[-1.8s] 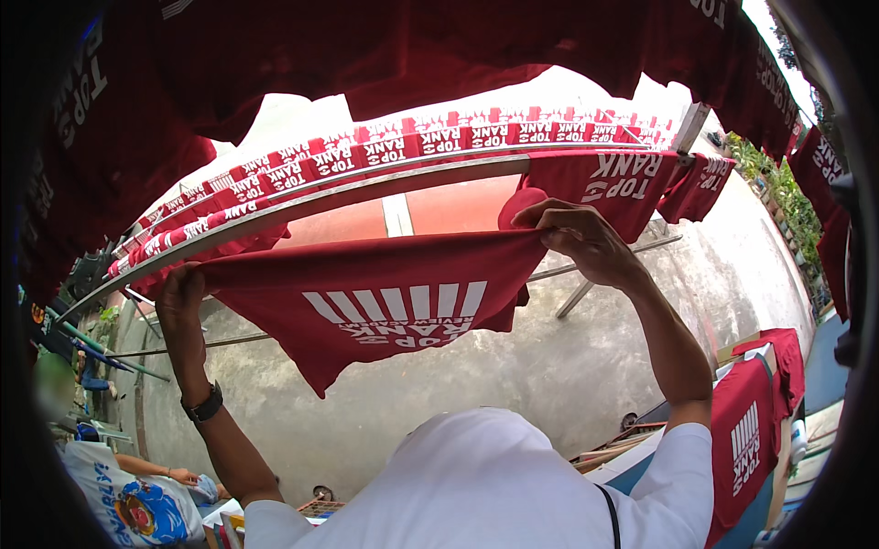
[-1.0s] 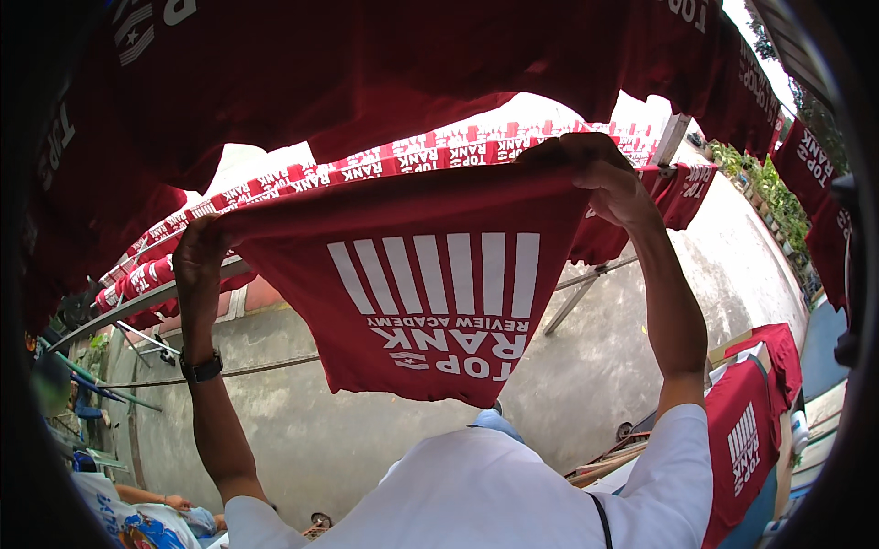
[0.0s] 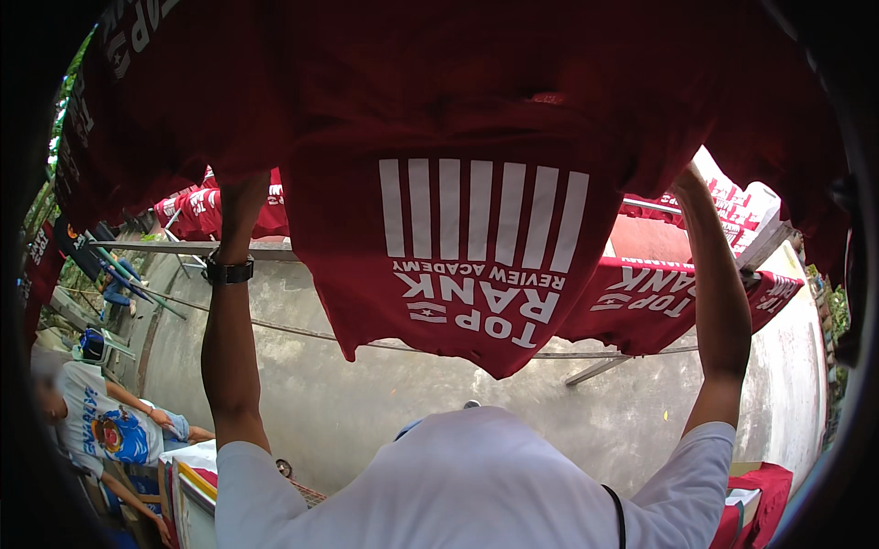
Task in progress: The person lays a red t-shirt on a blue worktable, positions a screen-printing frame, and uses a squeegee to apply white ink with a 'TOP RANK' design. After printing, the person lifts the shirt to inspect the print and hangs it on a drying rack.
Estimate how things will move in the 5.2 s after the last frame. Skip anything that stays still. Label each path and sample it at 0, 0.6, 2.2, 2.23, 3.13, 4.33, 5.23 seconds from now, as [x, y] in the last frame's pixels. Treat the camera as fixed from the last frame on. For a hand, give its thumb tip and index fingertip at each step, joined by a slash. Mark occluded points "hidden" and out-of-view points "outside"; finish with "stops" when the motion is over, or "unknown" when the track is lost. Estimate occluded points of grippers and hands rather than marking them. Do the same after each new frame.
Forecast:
red printed t-shirt: [728, 527] [728, 527] [728, 527] [728, 527] [728, 527] outside hidden
left hand: [261, 166]/[257, 147] [339, 165]/[336, 154] outside outside [590, 540]/[587, 542] [625, 543]/outside unknown
right hand: [618, 118]/[615, 105] [581, 109]/[579, 99] [382, 533]/[374, 539] [382, 533]/[373, 539] [701, 546]/outside [739, 511]/[736, 513] unknown

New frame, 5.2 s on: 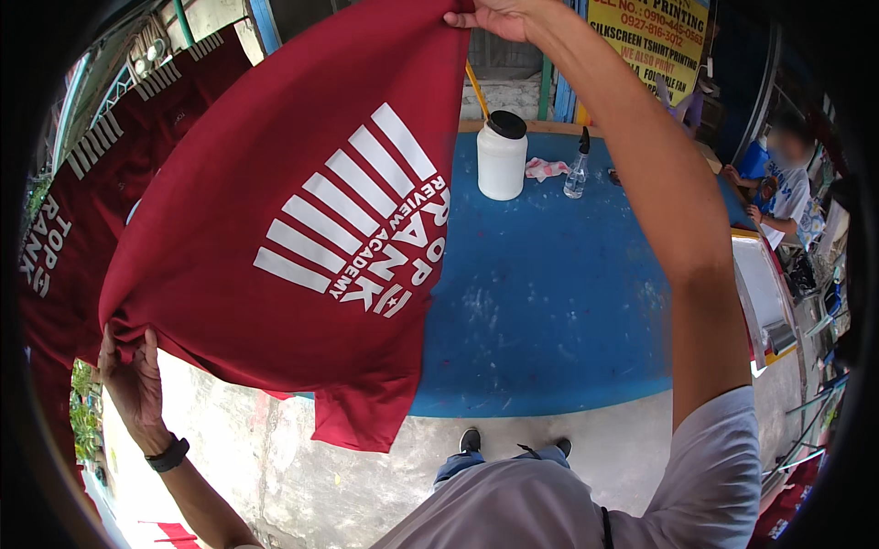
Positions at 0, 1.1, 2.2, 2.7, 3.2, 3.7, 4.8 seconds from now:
red printed t-shirt: [323, 220] [703, 294] [758, 344] [734, 371] [743, 410] [771, 429] [797, 426]
left hand: [110, 343]/[109, 317] [597, 80]/[605, 85] [757, 170]/[766, 187] [780, 261]/[784, 269] [811, 321]/[810, 326] [823, 344]/[824, 346] unknown

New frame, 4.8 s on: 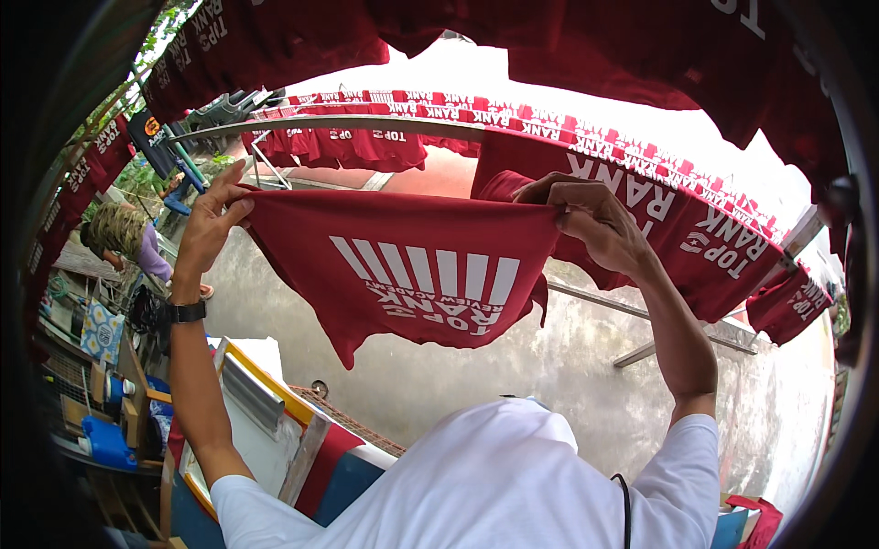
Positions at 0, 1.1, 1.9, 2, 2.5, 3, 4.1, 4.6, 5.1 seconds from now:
red printed t-shirt: [419, 272] [462, 125] [489, 180] [480, 177] [446, 165] hidden hidden hidden hidden
left hand: [248, 199]/[253, 192] [321, 55]/[319, 46] [430, 95]/[426, 88] [433, 94]/[425, 88] [314, 201]/[298, 201] [422, 473]/[401, 492] [595, 482]/[595, 491] [703, 435]/[701, 439] [727, 450]/[724, 454]
right hand: [569, 226]/[524, 211] [552, 56]/[543, 39] [536, 89]/[534, 82] [530, 91]/[529, 84] [488, 146]/[487, 131] [487, 323]/[455, 322] [473, 500]/[430, 519] [597, 535]/outside [715, 520]/[706, 534]

